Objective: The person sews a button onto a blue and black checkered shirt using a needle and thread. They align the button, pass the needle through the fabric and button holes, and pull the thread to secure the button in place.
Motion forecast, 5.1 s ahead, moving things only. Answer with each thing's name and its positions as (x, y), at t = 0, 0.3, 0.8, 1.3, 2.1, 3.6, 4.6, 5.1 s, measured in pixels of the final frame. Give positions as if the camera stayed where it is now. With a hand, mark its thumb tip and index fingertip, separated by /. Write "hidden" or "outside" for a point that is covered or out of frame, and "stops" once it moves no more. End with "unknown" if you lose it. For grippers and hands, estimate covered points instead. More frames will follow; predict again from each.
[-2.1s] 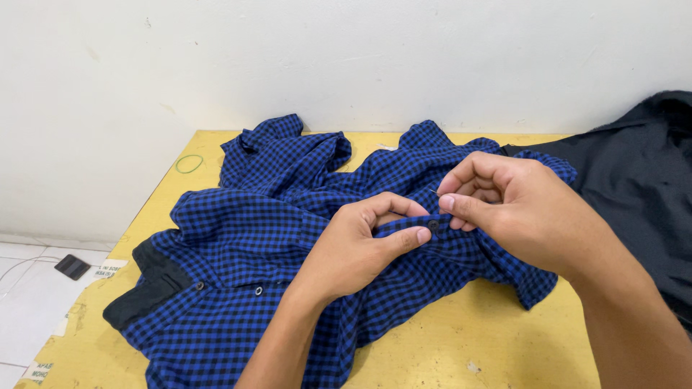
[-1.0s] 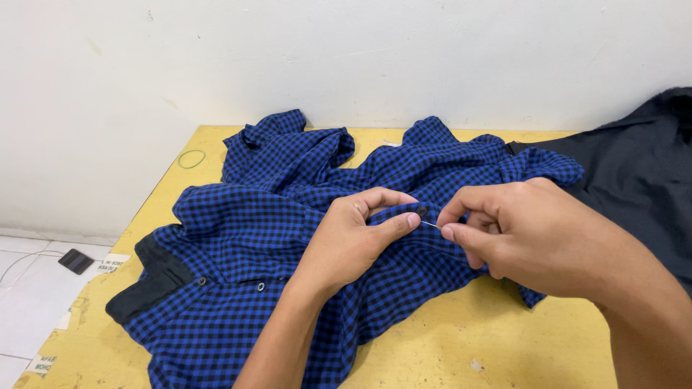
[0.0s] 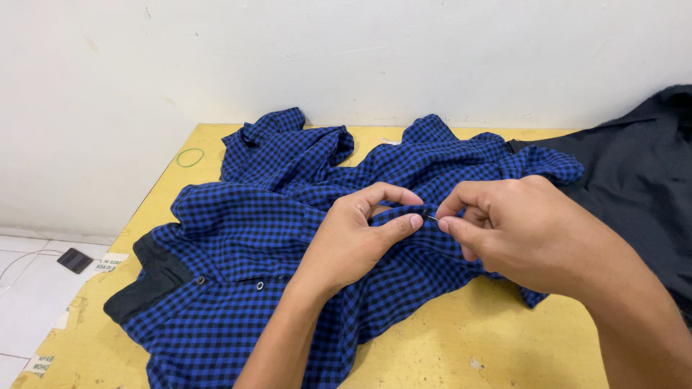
sewing needle with thread: (431, 217) (427, 218) (430, 217) (432, 219) (432, 187) hidden hidden hidden
small dark button: (425, 212) (424, 213) (427, 212) (429, 212) (434, 218) (437, 226) (432, 227) (430, 223)
left hand: (419, 221)/(417, 207) (422, 223)/(417, 207) (415, 215)/(415, 201) (421, 216)/(421, 205) (426, 222)/(428, 210) (432, 251)/(447, 217) (426, 248)/(439, 198) (429, 241)/(425, 217)
right hand: (448, 226)/(451, 228) (437, 227)/(441, 222) (433, 229)/(431, 222) (449, 182)/(456, 178) (439, 182)/(437, 206) (459, 168)/(456, 168) (450, 207)/(449, 207) (471, 171)/(464, 169)

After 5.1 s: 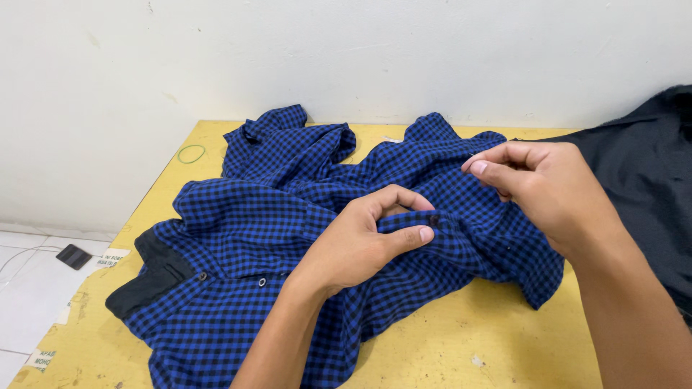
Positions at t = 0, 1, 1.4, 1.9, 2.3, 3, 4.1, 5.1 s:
small dark button: (434, 220) (440, 234) (438, 231) (434, 242) (435, 229) (441, 221) (431, 209) (435, 201)
left hand: (433, 239)/(429, 215) (432, 246)/(450, 220) (430, 242)/(448, 219) (424, 240)/(445, 212) (425, 242)/(438, 211) (437, 240)/(445, 215) (428, 214)/(422, 204) (430, 216)/(436, 194)
right hand: (475, 169)/(468, 168) (488, 185)/(491, 182) (469, 188)/(446, 181) (466, 225)/(453, 238) (471, 194)/(459, 206) (457, 200)/(452, 212) (463, 186)/(457, 201) (458, 186)/(449, 199)

